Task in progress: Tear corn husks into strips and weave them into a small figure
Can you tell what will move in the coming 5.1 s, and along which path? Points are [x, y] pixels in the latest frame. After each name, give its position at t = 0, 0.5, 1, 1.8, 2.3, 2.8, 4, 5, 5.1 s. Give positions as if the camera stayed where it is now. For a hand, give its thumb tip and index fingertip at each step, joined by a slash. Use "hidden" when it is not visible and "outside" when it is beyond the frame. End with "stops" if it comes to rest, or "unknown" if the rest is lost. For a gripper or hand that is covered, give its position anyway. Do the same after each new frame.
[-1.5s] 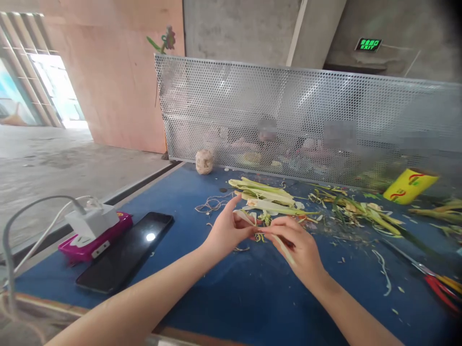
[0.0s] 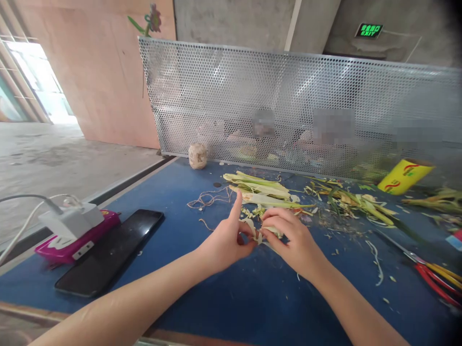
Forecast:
small woven corn husk figure with loose strips: [257, 236] [260, 238] [255, 233] [261, 242] [263, 248] [262, 249] [261, 243] [254, 241] [253, 241]
left hand: [255, 244]/[239, 192] [265, 244]/[246, 200] [256, 230]/[230, 195] [262, 252]/[244, 197] [263, 245]/[242, 196] [266, 247]/[234, 199] [267, 242]/[248, 205] [256, 235]/[245, 215] [257, 234]/[248, 217]
right hand: [267, 229]/[262, 232] [261, 232]/[260, 232] [278, 223]/[271, 209] [268, 231]/[259, 223] [266, 228]/[262, 230] [268, 236]/[268, 234] [271, 237]/[250, 227] [267, 249]/[253, 237] [266, 248]/[252, 239]

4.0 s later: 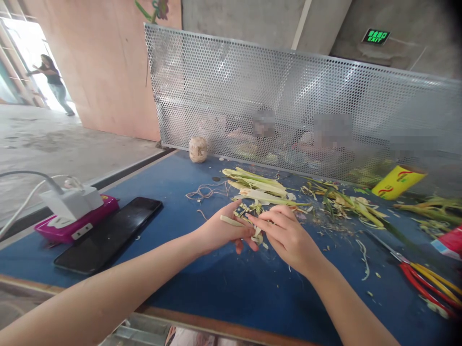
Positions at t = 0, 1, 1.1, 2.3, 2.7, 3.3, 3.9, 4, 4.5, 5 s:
small woven corn husk figure with loose strips: [256, 234] [249, 231] [248, 231] [253, 224] [249, 213] [253, 220] [256, 234] [258, 237] [250, 223] [248, 220]
left hand: [261, 232]/[245, 199] [251, 226]/[242, 208] [252, 225]/[244, 210] [253, 221]/[244, 204] [248, 205]/[243, 196] [255, 213]/[244, 194] [264, 238]/[249, 205] [265, 242]/[250, 207] [259, 222]/[244, 200] [254, 217]/[236, 190]
right hand: [266, 228]/[246, 217] [261, 239]/[248, 227] [261, 238]/[247, 228] [261, 250]/[254, 249] [269, 253]/[255, 251] [266, 213]/[258, 213] [257, 219]/[257, 221] [259, 215]/[259, 217] [250, 228]/[247, 215] [261, 220]/[260, 223]

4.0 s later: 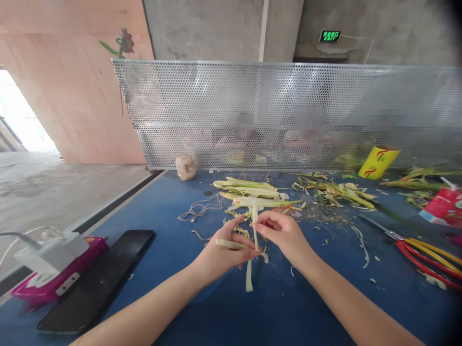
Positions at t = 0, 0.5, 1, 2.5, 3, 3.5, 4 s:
small woven corn husk figure with loose strips: [256, 248] [245, 236] [244, 233] [253, 237] [251, 239] [252, 234] [252, 233]
left hand: [262, 253]/[245, 218] [253, 233]/[237, 212] [247, 229]/[228, 203] [256, 249]/[232, 204] [257, 252]/[236, 206] [251, 236]/[231, 198] [253, 234]/[233, 202]
right hand: [253, 226]/[254, 228] [246, 241]/[242, 228] [256, 230]/[256, 233] [250, 229]/[252, 229] [254, 223]/[256, 228] [253, 224]/[248, 232] [251, 229]/[245, 228]

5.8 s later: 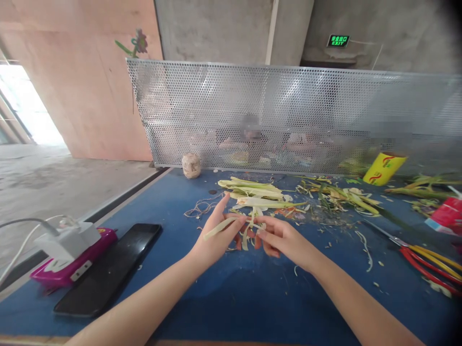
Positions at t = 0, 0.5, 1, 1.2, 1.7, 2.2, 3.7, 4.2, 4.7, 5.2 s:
left hand: [249, 217]/[229, 193] [250, 222]/[232, 192] [257, 237]/[234, 194] [257, 239]/[226, 191] [260, 241]/[236, 196] [261, 234]/[243, 200] [256, 233]/[247, 214] [257, 234]/[245, 205] [255, 231]/[239, 202] [253, 229]/[239, 203]
right hand: [256, 230]/[247, 225] [252, 227]/[255, 239] [253, 230]/[253, 231] [254, 227]/[255, 232] [260, 221]/[254, 225] [257, 226]/[254, 227] [257, 246]/[256, 240] [260, 226]/[261, 230] [255, 227]/[258, 233] [255, 242]/[253, 218]

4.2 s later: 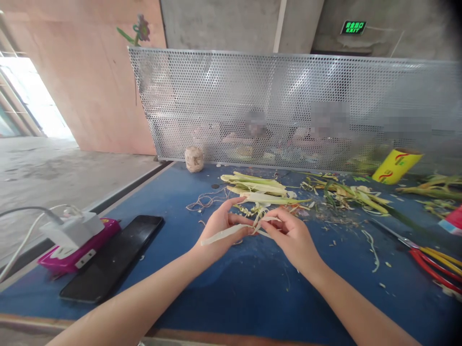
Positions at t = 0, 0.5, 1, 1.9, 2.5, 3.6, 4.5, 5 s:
small woven corn husk figure with loose strips: [257, 227] [255, 228] [254, 226] [254, 235] [255, 232] [250, 242] [258, 242] [258, 241]
left hand: [259, 230]/[247, 200] [257, 227]/[241, 197] [254, 225]/[241, 198] [260, 239]/[247, 202] [261, 240]/[250, 206] [256, 254]/[251, 215] [264, 254]/[239, 207] [264, 245]/[241, 205]
right hand: [261, 222]/[262, 226] [257, 223]/[260, 229] [256, 237]/[255, 213] [259, 233]/[257, 235] [258, 231]/[257, 222] [258, 246]/[254, 252] [256, 239]/[254, 233] [259, 231]/[255, 230]

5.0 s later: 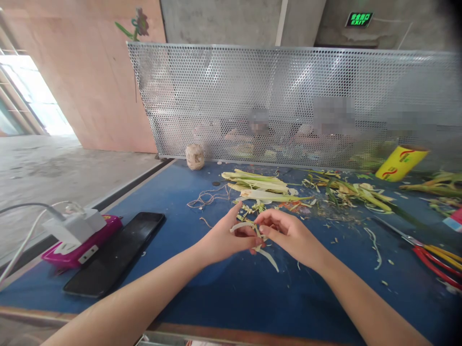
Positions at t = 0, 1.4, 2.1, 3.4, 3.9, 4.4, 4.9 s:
small woven corn husk figure with loose strips: [259, 238] [259, 239] [255, 234] [254, 233] [253, 233] [253, 234] [251, 231]
left hand: [265, 242]/[242, 202] [262, 239]/[247, 209] [257, 236]/[247, 209] [259, 233]/[247, 205] [256, 235]/[247, 208] [253, 235]/[248, 208] [253, 233]/[248, 207]
right hand: [260, 228]/[255, 227] [260, 235]/[256, 228] [259, 235]/[254, 223] [261, 239]/[250, 230] [261, 241]/[248, 232] [259, 235]/[253, 239] [259, 237]/[249, 228]

